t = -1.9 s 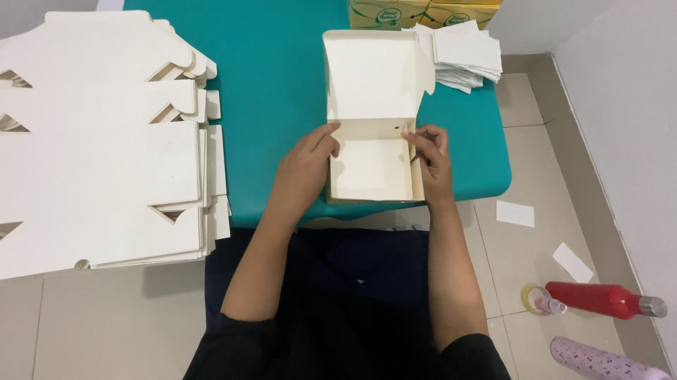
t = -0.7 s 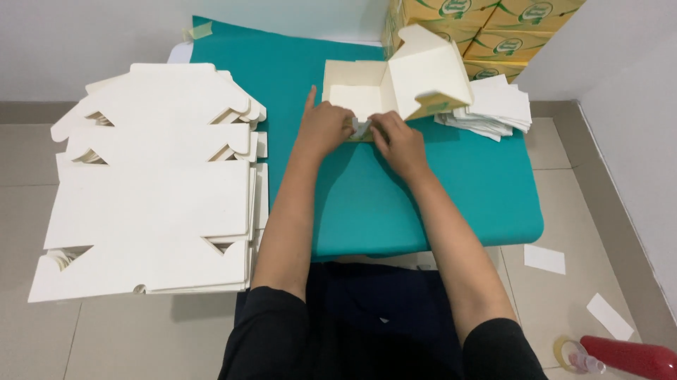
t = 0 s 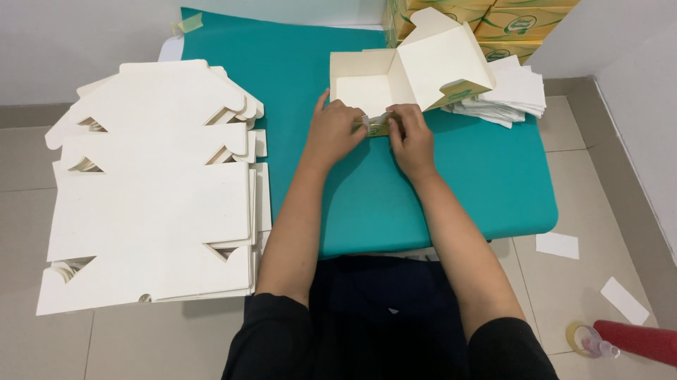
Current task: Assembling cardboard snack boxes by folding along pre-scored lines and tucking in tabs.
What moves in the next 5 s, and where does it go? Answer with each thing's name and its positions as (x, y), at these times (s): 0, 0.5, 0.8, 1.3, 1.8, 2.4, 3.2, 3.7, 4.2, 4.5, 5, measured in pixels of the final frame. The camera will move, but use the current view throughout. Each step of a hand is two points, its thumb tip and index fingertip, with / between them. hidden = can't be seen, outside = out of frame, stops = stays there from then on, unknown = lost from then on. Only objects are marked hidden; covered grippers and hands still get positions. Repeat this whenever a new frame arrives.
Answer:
yellow and white cardboard snack box: (394, 87) (390, 87) (390, 88) (391, 90) (392, 92) (393, 99) (382, 130) (384, 129) (383, 125) (381, 120) (382, 118)
left hand: (363, 128)/(361, 121) (363, 125)/(361, 118) (358, 120)/(350, 113) (363, 118)/(363, 118) (363, 124)/(363, 123) (371, 103)/(358, 88) (332, 90)/(347, 85) (348, 104)/(349, 85) (349, 100)/(344, 72) (352, 111)/(344, 71) (350, 113)/(342, 73)
right hand: (393, 118)/(388, 109) (383, 125)/(374, 114) (383, 128)/(376, 117) (387, 128)/(376, 120) (389, 128)/(377, 118) (387, 129)/(392, 131) (425, 124)/(418, 138) (460, 104)/(435, 83) (436, 110)/(424, 86) (423, 120)/(422, 92) (432, 122)/(426, 91)

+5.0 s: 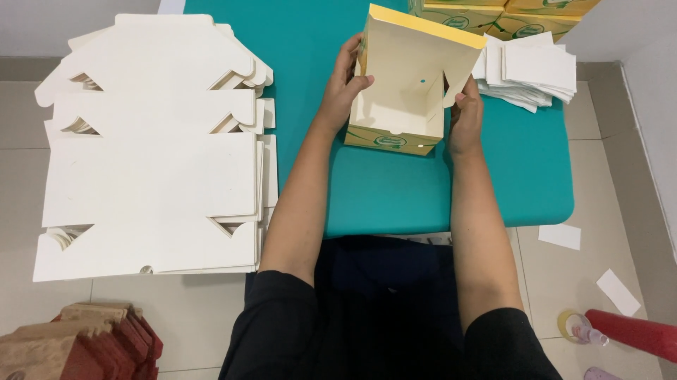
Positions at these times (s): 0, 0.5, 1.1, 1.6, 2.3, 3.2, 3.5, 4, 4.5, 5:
yellow and white cardboard snack box: (403, 92) (403, 88) (404, 89) (402, 88) (401, 87) (400, 85) (400, 84) (406, 82) (405, 78) (407, 70)
left hand: (368, 83)/(363, 36) (364, 76)/(360, 34) (358, 79)/(362, 36) (357, 70)/(361, 36) (364, 70)/(361, 37) (362, 75)/(362, 33) (360, 87)/(363, 32) (373, 91)/(368, 34) (379, 76)/(372, 38) (385, 85)/(375, 47)
right hand: (459, 100)/(455, 64) (454, 105)/(457, 59) (451, 108)/(457, 59) (450, 109)/(458, 59) (451, 108)/(456, 64) (443, 106)/(457, 54) (437, 90)/(459, 56) (446, 86)/(461, 59) (444, 104)/(453, 59) (440, 95)/(435, 77)

